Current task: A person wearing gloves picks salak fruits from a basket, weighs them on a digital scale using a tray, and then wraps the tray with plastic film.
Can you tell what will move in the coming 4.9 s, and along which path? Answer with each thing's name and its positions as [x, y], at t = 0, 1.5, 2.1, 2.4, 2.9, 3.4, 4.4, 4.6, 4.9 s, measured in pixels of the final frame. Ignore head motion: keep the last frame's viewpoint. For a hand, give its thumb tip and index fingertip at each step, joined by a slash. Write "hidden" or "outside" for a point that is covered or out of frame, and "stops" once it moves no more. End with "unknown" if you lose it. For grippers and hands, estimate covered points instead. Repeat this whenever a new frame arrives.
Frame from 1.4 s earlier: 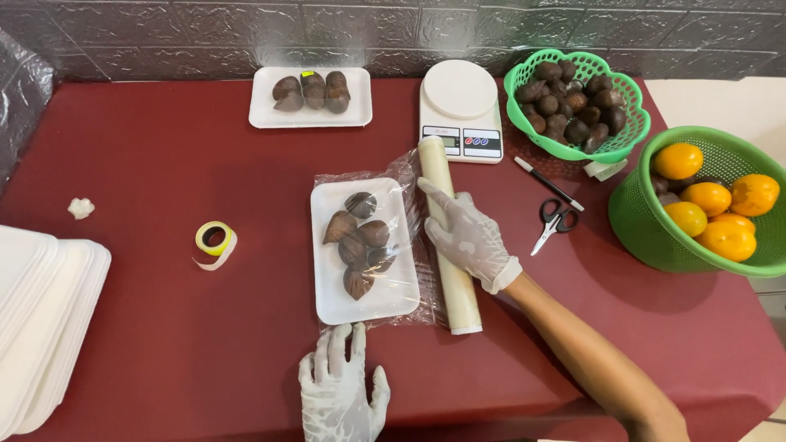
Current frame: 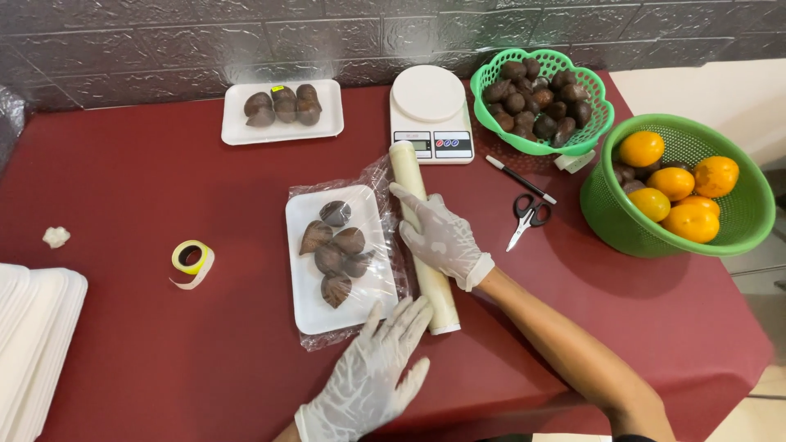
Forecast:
white foam tray of salak covered in plastic film: [341, 259] [341, 259] [341, 259] [339, 258] [350, 286] stops
roll of plastic cling film: [422, 236] [417, 235] [417, 235] [417, 235] [357, 197] [359, 200] [383, 202] stops
black-handled scissors: [527, 219] [527, 219] [527, 219] [527, 219] [527, 219] [527, 219] [520, 214] [514, 214] [507, 225]
left hand: [427, 361]/[429, 306] [373, 198]/[383, 195] [347, 181]/[355, 172] [321, 178]/[322, 178] [278, 260]/[279, 267] [310, 204]/[313, 172] [334, 193]/[337, 179] stops
right hand: [406, 220]/[394, 184] [396, 229]/[400, 187] [395, 231]/[403, 185] [397, 235]/[408, 175] [366, 215]/[354, 178] [377, 214]/[366, 178] [552, 213]/[523, 197] [545, 210]/[521, 201] [528, 227]/[506, 206]

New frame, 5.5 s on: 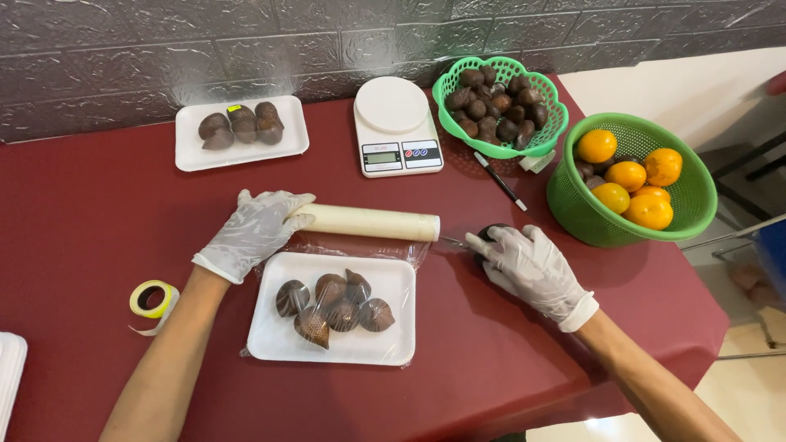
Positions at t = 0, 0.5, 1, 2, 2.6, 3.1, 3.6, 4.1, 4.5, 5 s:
black-handled scissors: [475, 243] [466, 244] [444, 240] [420, 236] [409, 234] [395, 233] [371, 231] [358, 227] [343, 225] [331, 223]
left hand: [305, 219]/[311, 199] [307, 218]/[310, 201] [306, 218]/[310, 201] [307, 218]/[311, 198] [306, 217]/[310, 197] [307, 216]/[310, 198] [308, 215]/[312, 198] [309, 215]/[312, 196] [307, 213]/[312, 195] [287, 201]/[298, 185]
right hand: [484, 261]/[470, 240] [476, 253]/[460, 240] [464, 247]/[444, 238] [441, 242]/[422, 234] [436, 250]/[409, 237] [420, 252]/[393, 236] [390, 238]/[374, 231] [376, 240]/[358, 230] [370, 236]/[350, 230] [359, 231]/[337, 223]

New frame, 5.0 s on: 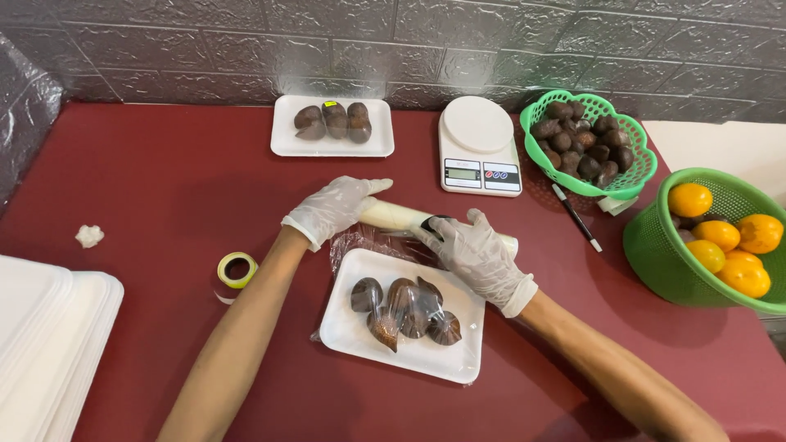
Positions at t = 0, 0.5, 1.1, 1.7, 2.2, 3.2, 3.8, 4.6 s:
roll of plastic cling film: [432, 228] [432, 227] [432, 228] [431, 227] [435, 222] [417, 195] stops
black-handled scissors: [420, 228] [406, 224] [383, 215] [361, 210] [443, 207] [548, 268] stops
left hand: [376, 200]/[385, 186] [375, 201]/[380, 183] [375, 199]/[379, 185] [366, 201]/[374, 190] [385, 217]/[386, 193] [389, 255]/[389, 243] [396, 252]/[394, 249] [397, 254]/[398, 248]
right hand: [440, 241]/[421, 230] [420, 237]/[405, 227] [395, 226]/[375, 218] [375, 222]/[360, 216] [455, 220]/[440, 204] [451, 268]/[435, 250] [406, 256]/[407, 251] [429, 267]/[427, 260]

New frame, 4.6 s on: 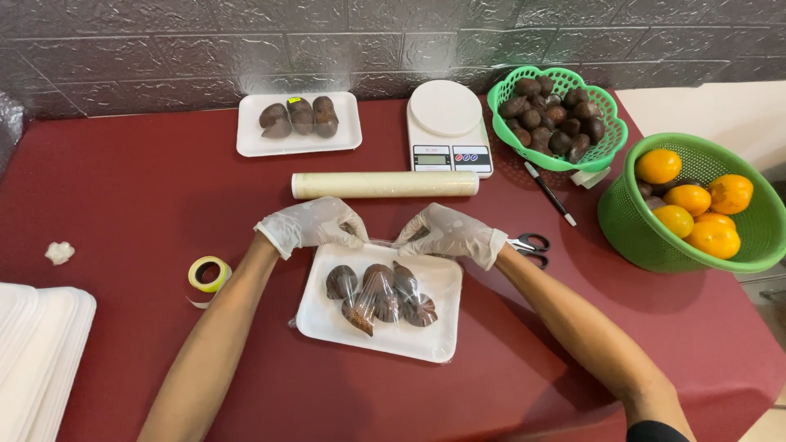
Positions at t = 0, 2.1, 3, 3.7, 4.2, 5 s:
left hand: [366, 244]/[368, 238] [349, 234]/[354, 222] [328, 248]/[336, 240] [335, 246]/[336, 246] [317, 248]/[325, 247] [296, 252]/[309, 250]
right hand: [395, 255]/[395, 248] [432, 267]/[428, 262] [431, 265]/[427, 264] [431, 267]/[427, 264] [442, 256]/[435, 246] [425, 250]/[415, 257]

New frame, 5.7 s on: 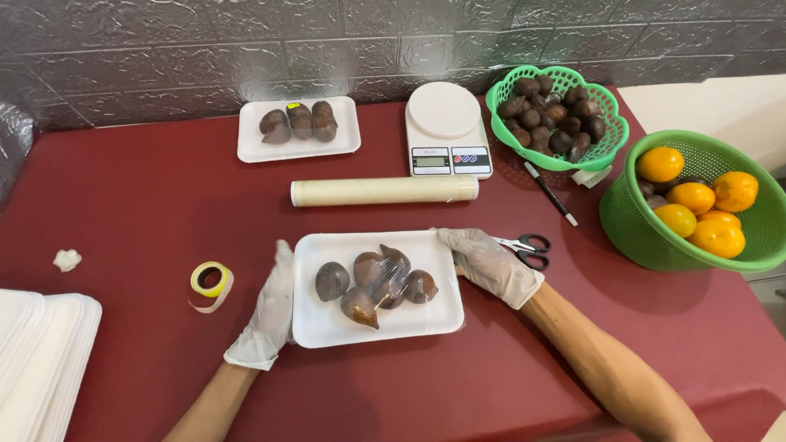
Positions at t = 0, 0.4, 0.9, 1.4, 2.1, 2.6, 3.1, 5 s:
white foam tray of salak covered in plastic film: [376, 287] [372, 287] [376, 289] [361, 275] [367, 278] [366, 274] [351, 261] [369, 270]
left hand: [280, 243]/[334, 262] [282, 233]/[330, 256] [281, 241]/[312, 250] [281, 246]/[300, 251] [273, 255]/[291, 258] [273, 257]/[291, 256] [263, 256]/[283, 249] [280, 261]/[305, 262]
right hand: [424, 236]/[420, 247] [430, 227]/[420, 241] [435, 221]/[416, 222] [423, 244]/[429, 247] [434, 233]/[429, 227] [459, 262]/[419, 226] [427, 243]/[425, 236] [458, 221]/[428, 231]

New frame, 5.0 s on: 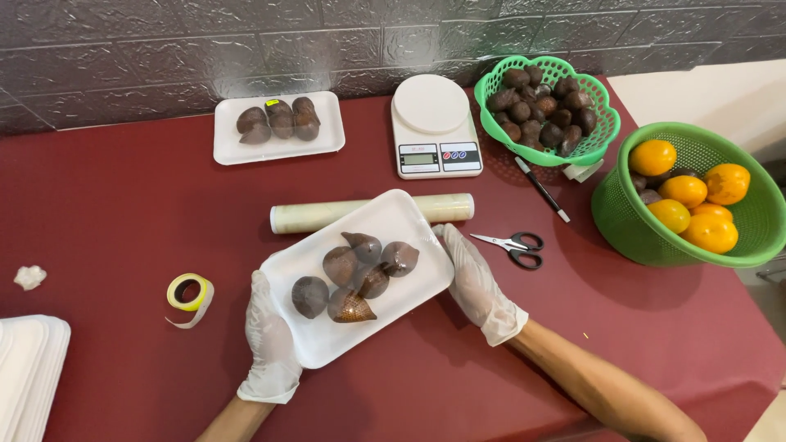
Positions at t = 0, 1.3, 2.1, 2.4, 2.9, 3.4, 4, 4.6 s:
white foam tray of salak covered in plastic film: [355, 277] [362, 282] [372, 323] [376, 326] [379, 336] [376, 324] [313, 250] [315, 253]
left hand: [260, 271]/[287, 272] [301, 272]/[328, 262] [321, 290]/[344, 267] [326, 294]/[353, 270] [340, 303]/[354, 272] [340, 282]/[365, 249] [293, 258]/[304, 235] [279, 268]/[282, 243]
right hand: [447, 224]/[416, 235] [432, 251]/[403, 217] [421, 242]/[390, 230] [423, 242]/[398, 233] [418, 250]/[391, 243] [418, 220]/[395, 225] [391, 303]/[379, 277] [390, 285]/[383, 279]

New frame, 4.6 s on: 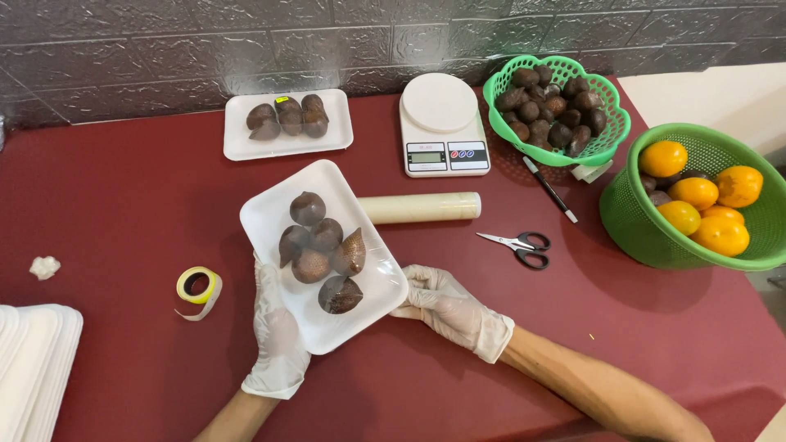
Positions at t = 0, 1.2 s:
left hand: [287, 268]/[290, 243] [274, 284]/[260, 249]
right hand: [398, 288]/[391, 282] [405, 274]/[386, 262]

